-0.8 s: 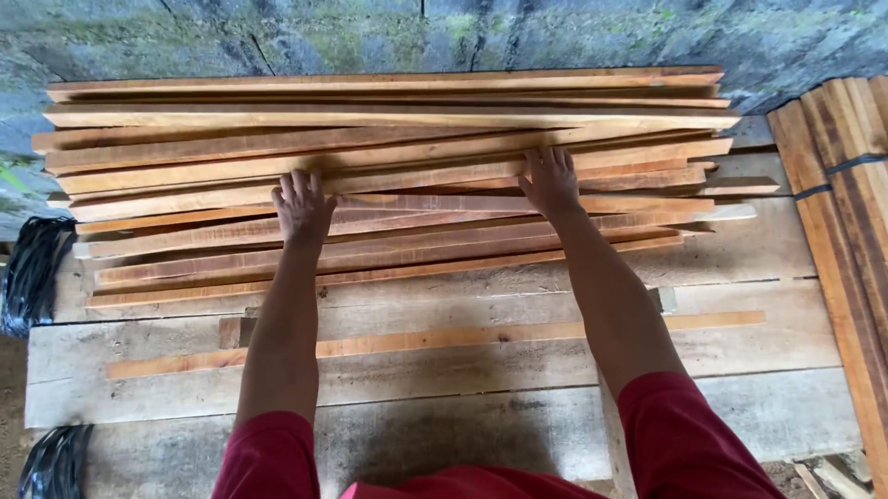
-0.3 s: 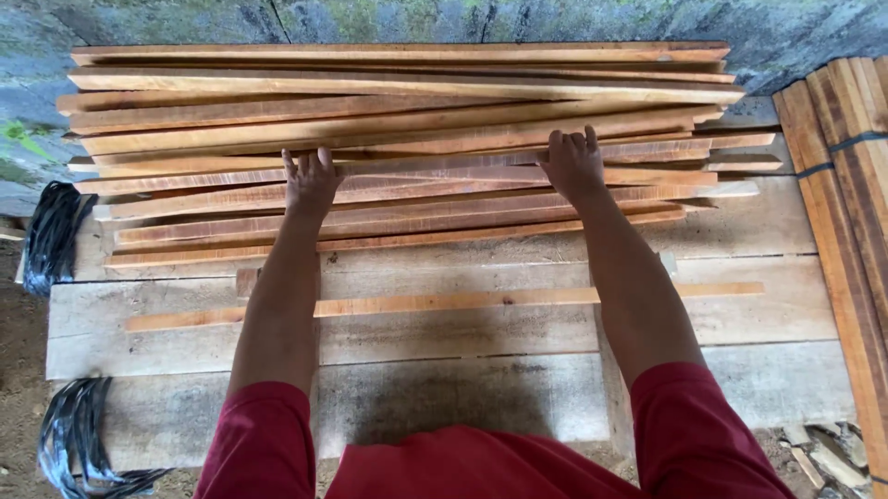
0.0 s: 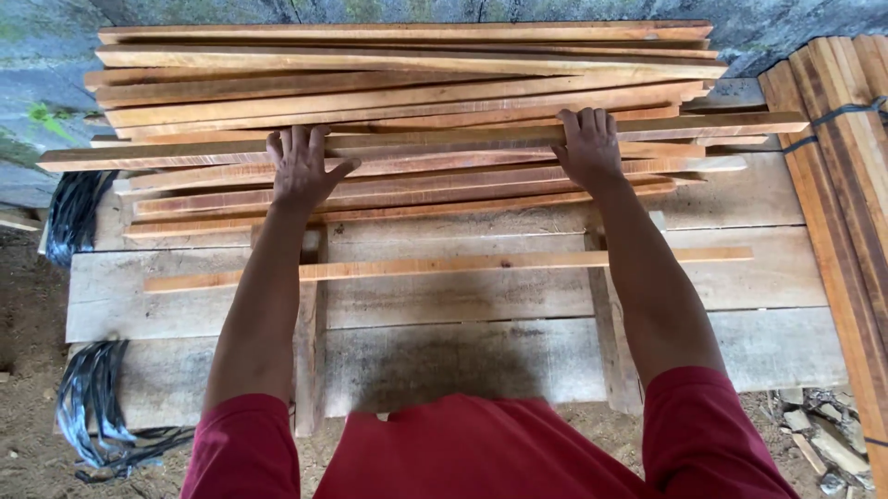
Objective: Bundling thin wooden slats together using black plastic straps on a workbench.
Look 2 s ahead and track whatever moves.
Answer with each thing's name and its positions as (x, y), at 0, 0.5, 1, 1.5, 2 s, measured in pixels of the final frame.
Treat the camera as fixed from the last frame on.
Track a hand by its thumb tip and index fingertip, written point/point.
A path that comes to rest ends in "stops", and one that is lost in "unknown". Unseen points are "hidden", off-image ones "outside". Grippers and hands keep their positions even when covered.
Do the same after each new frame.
long thin wooden slat: (427, 140) (426, 214) (424, 270) (432, 277) (443, 271)
left hand: (354, 164)/(325, 131) (334, 232)/(304, 209) (361, 288)/(340, 262) (367, 292)/(347, 273) (363, 289)/(355, 265)
right hand: (552, 150)/(563, 116) (547, 219)/(574, 190) (540, 278)/(564, 250) (538, 280)/(553, 257) (540, 279)/(549, 254)

